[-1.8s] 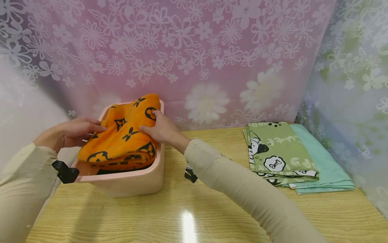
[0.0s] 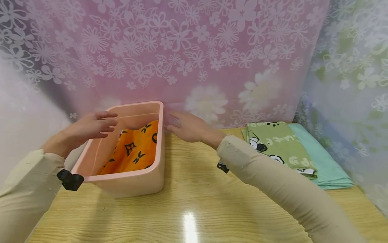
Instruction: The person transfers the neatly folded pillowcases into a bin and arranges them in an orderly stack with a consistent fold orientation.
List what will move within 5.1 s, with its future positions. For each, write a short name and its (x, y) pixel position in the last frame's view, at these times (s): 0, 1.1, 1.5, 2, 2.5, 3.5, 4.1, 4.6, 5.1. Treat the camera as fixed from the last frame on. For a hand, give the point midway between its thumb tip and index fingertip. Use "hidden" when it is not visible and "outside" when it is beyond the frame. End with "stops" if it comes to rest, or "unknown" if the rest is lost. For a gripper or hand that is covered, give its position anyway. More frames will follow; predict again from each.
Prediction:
left hand: (124, 118) (196, 120) (218, 134) (235, 146) (242, 153) (255, 151) (252, 147) (260, 147) (260, 148)
right hand: (171, 120) (233, 118) (256, 125) (278, 134) (287, 143) (298, 140) (302, 142) stops

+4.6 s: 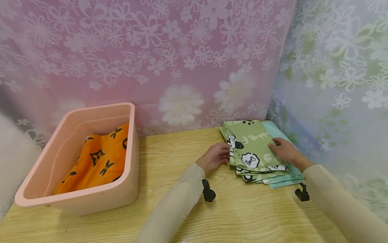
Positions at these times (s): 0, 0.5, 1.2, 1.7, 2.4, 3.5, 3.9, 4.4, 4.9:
green cartoon-print pillowcase: (253, 147) (252, 148) (249, 145) (239, 137) (215, 123) (144, 124) (116, 126) (91, 136) (77, 145)
left hand: (236, 146) (237, 147) (229, 146) (219, 135) (194, 117) (131, 113) (107, 114) (86, 123) (70, 133)
right hand: (274, 141) (274, 141) (268, 135) (262, 124) (242, 106) (178, 100) (157, 103) (137, 113) (122, 121)

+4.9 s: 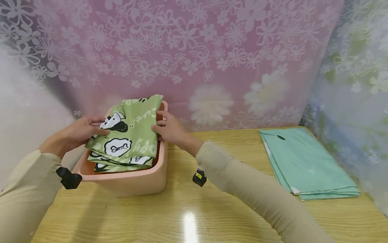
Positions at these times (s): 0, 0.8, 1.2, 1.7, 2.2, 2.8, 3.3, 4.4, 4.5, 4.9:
green cartoon-print pillowcase: (129, 134) (127, 138) (134, 143) stops
left hand: (116, 125) (116, 132) (119, 124) (147, 121) (178, 119) (211, 131) (229, 141) unknown
right hand: (158, 117) (156, 124) (165, 125) (187, 119) (213, 119) (247, 127) (271, 133) (312, 150) (314, 150) (321, 148)

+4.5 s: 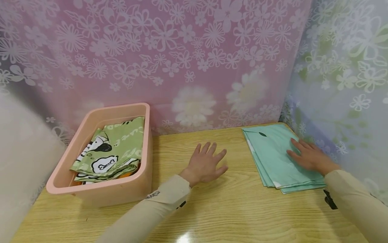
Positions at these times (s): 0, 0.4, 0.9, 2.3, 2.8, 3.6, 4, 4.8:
mint green pillowcase: (281, 157) (281, 157) (279, 156) (241, 167) (224, 170) stops
left hand: (231, 158) (233, 162) (230, 162) (205, 161) (197, 161) (198, 158) (203, 159) (206, 160)
right hand: (292, 145) (298, 142) (301, 144) (258, 156) (243, 157) (248, 155) (248, 154) (245, 154)

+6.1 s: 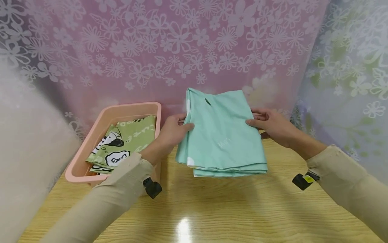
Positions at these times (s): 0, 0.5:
mint green pillowcase: (221, 132) (195, 117)
left hand: (195, 118) (170, 102)
right hand: (250, 114) (227, 100)

